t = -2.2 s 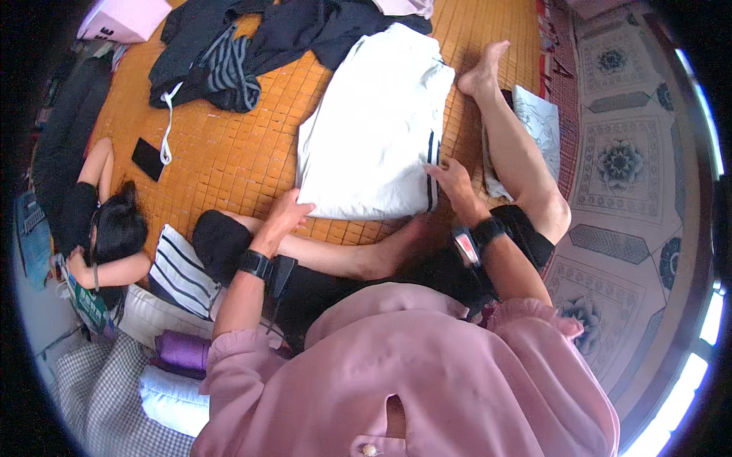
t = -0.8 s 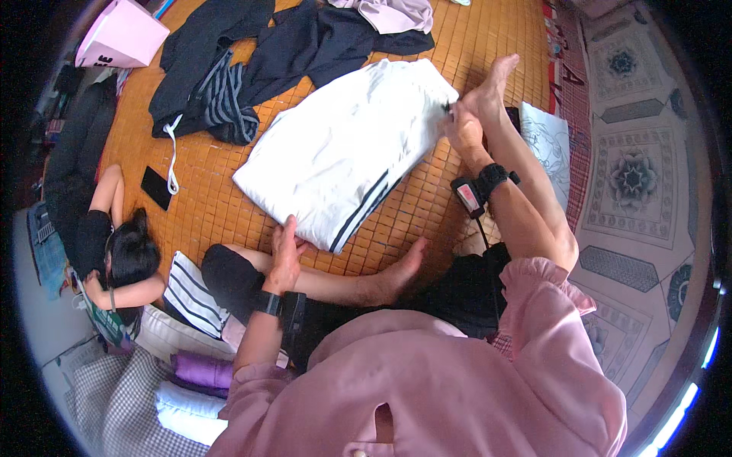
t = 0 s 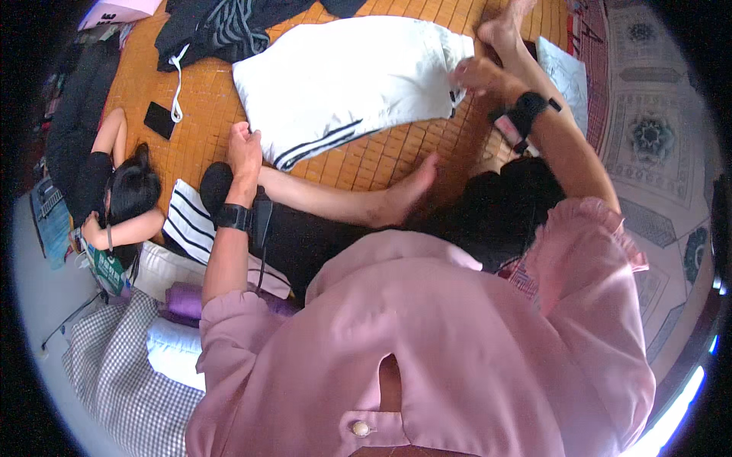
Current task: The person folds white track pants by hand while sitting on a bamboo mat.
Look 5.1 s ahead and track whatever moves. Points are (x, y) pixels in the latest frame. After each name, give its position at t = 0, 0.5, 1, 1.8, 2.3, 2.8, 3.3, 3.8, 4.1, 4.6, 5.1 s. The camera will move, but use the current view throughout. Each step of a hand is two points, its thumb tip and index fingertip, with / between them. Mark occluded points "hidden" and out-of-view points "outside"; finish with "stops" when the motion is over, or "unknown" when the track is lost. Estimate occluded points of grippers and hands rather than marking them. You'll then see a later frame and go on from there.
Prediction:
white track pants with dark stripes: (345, 82) (360, 76) stops
left hand: (255, 131)/(247, 127) (172, 155)/(181, 148) (158, 190)/(207, 182) (151, 341)/(188, 285) (379, 135)/(376, 123) (388, 133)/(389, 120) (369, 136)/(363, 121) (265, 110)/(272, 117) (278, 105)/(292, 111) (276, 121)/(285, 123) (294, 127)/(305, 141)
right hand: (460, 67)/(464, 77) (559, 89)/(549, 71) (560, 96)/(537, 92) (547, 95)/(525, 87) (514, 83)/(498, 84) (555, 119)/(547, 127) (534, 69)/(512, 68) (463, 57)/(466, 56) (436, 58)/(447, 51) (443, 54)/(454, 49) (440, 55)/(455, 50)

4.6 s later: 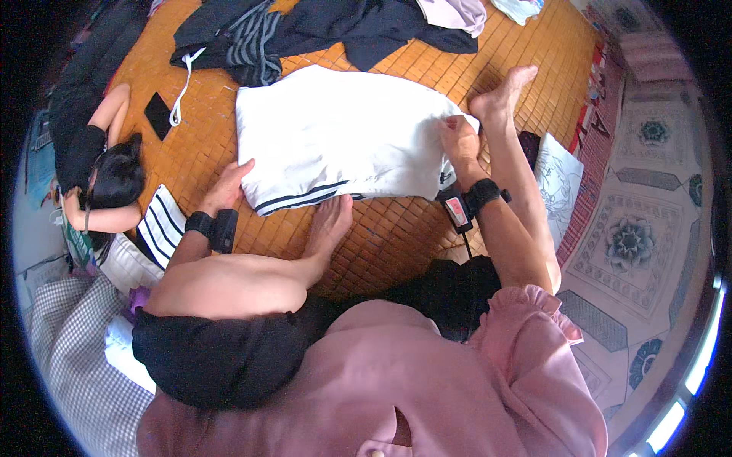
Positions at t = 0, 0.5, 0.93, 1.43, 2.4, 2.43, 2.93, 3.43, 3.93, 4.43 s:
left hand: (256, 162)/(265, 163) (272, 174)/(281, 187) (249, 166)/(232, 170) (306, 197)/(308, 174) (313, 191)/(312, 172) (312, 185)/(311, 170) (263, 124)/(291, 133) (274, 142)/(279, 139) (260, 144)/(257, 147) (253, 154)/(254, 148)
right hand: (434, 126)/(447, 120) (431, 125)/(448, 120) (430, 128)/(443, 124) (321, 161)/(316, 140) (413, 145)/(412, 140) (411, 145)/(411, 138) (296, 157)/(305, 123) (406, 146)/(405, 144) (458, 133)/(474, 123) (449, 133)/(455, 128)

